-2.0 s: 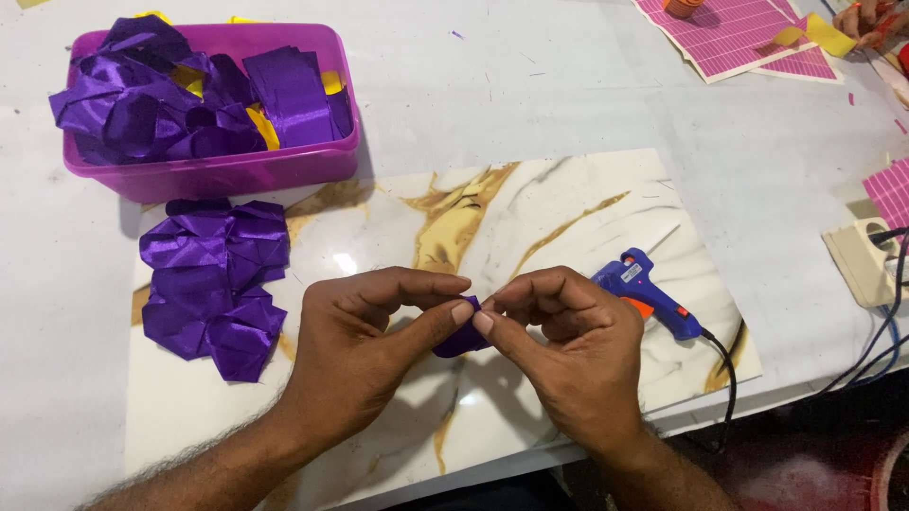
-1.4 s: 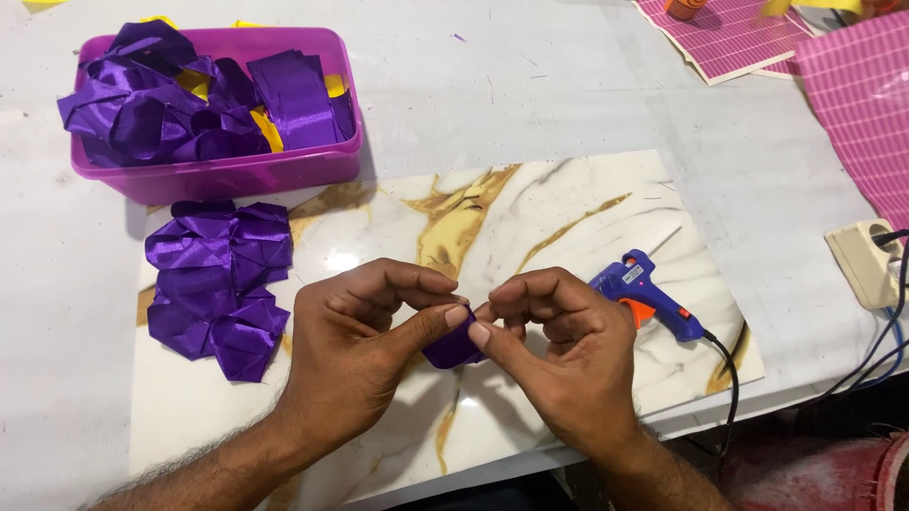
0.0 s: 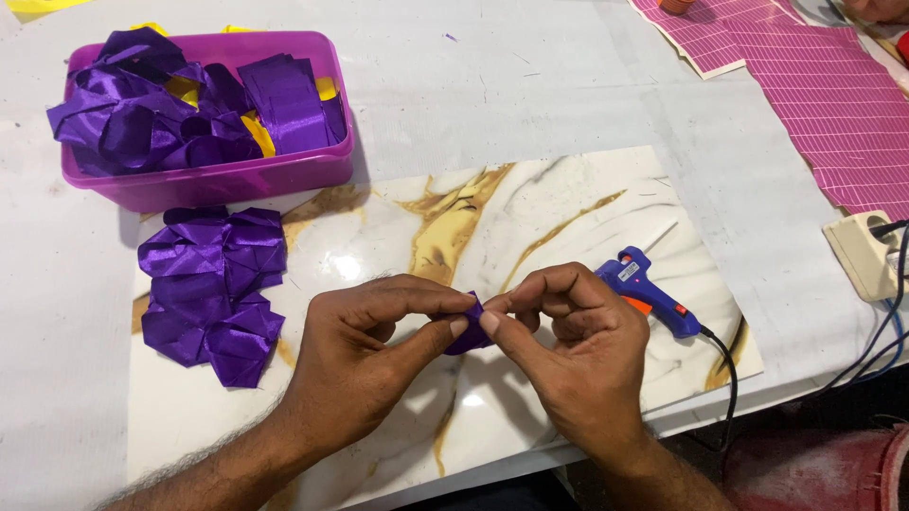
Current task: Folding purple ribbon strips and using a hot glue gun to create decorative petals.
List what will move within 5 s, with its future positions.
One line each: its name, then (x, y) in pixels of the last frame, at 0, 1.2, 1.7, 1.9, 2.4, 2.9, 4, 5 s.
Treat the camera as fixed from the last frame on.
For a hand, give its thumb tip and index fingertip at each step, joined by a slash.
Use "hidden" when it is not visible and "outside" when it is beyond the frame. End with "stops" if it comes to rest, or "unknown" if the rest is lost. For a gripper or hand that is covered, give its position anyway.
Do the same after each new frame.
folded purple ribbon petal: (467, 329) (471, 340) (472, 346) (472, 346) (470, 345) (473, 346) (464, 341) (465, 338)
blue hot glue gun: (638, 284) (643, 276) (635, 298) (626, 298) (623, 297) (625, 294) (643, 282) (624, 279)
right hand: (485, 313)/(513, 306) (638, 300)/(673, 276) (613, 315)/(693, 313) (613, 315)/(681, 315) (618, 316)/(678, 314) (618, 310)/(681, 313) (633, 302)/(686, 283) (478, 330)/(482, 315)

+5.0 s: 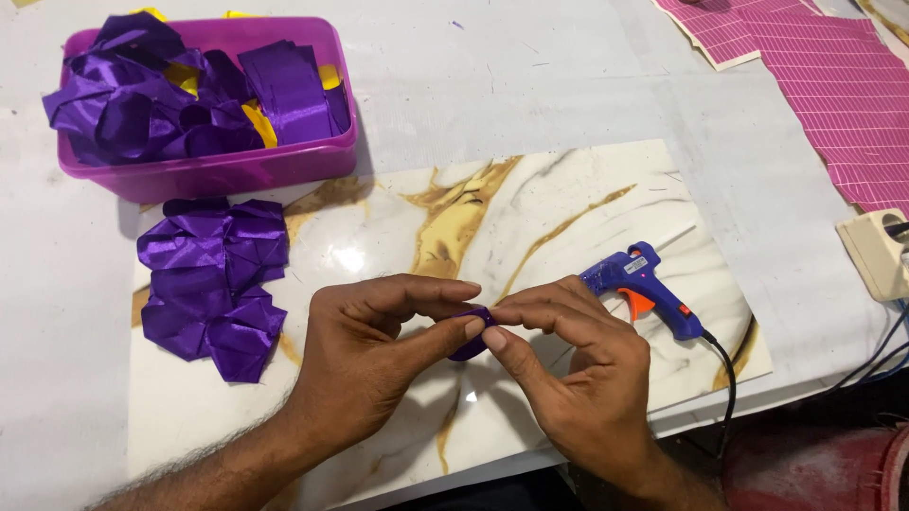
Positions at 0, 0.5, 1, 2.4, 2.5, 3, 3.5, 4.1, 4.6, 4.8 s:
right hand: (486, 329)/(491, 314) (489, 326)/(491, 339) (489, 328)/(492, 335) (516, 326)/(497, 323) (537, 313)/(507, 317) (535, 307)/(513, 311) (487, 328)/(488, 328) (487, 325)/(485, 328) (486, 314)/(484, 319) (484, 311)/(481, 318)

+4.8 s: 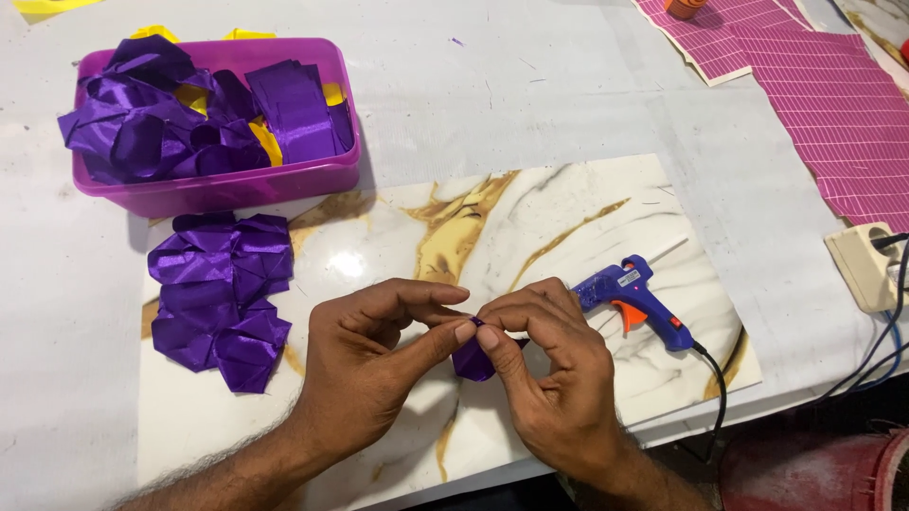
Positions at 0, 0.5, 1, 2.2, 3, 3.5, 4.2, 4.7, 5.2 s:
folded purple ribbon petal: (474, 355) (476, 352) (474, 357) (475, 356) (472, 355) (473, 352) (458, 322) stops
left hand: (468, 333)/(462, 297) (470, 333)/(464, 299) (470, 335)/(464, 301) (467, 330)/(462, 285) (466, 331)/(461, 286) (464, 330)/(458, 285) (434, 302)/(430, 262) (448, 318)/(438, 262) (447, 322)/(438, 266)

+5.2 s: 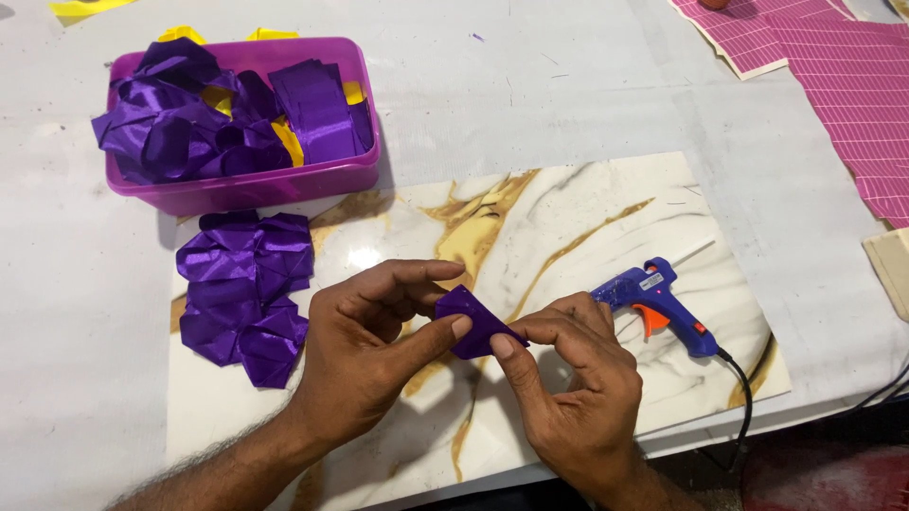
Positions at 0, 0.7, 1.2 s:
folded purple ribbon petal: (476, 324) (475, 325) (456, 316)
right hand: (496, 337)/(507, 336) (496, 340)/(507, 342) (492, 342)/(490, 358)

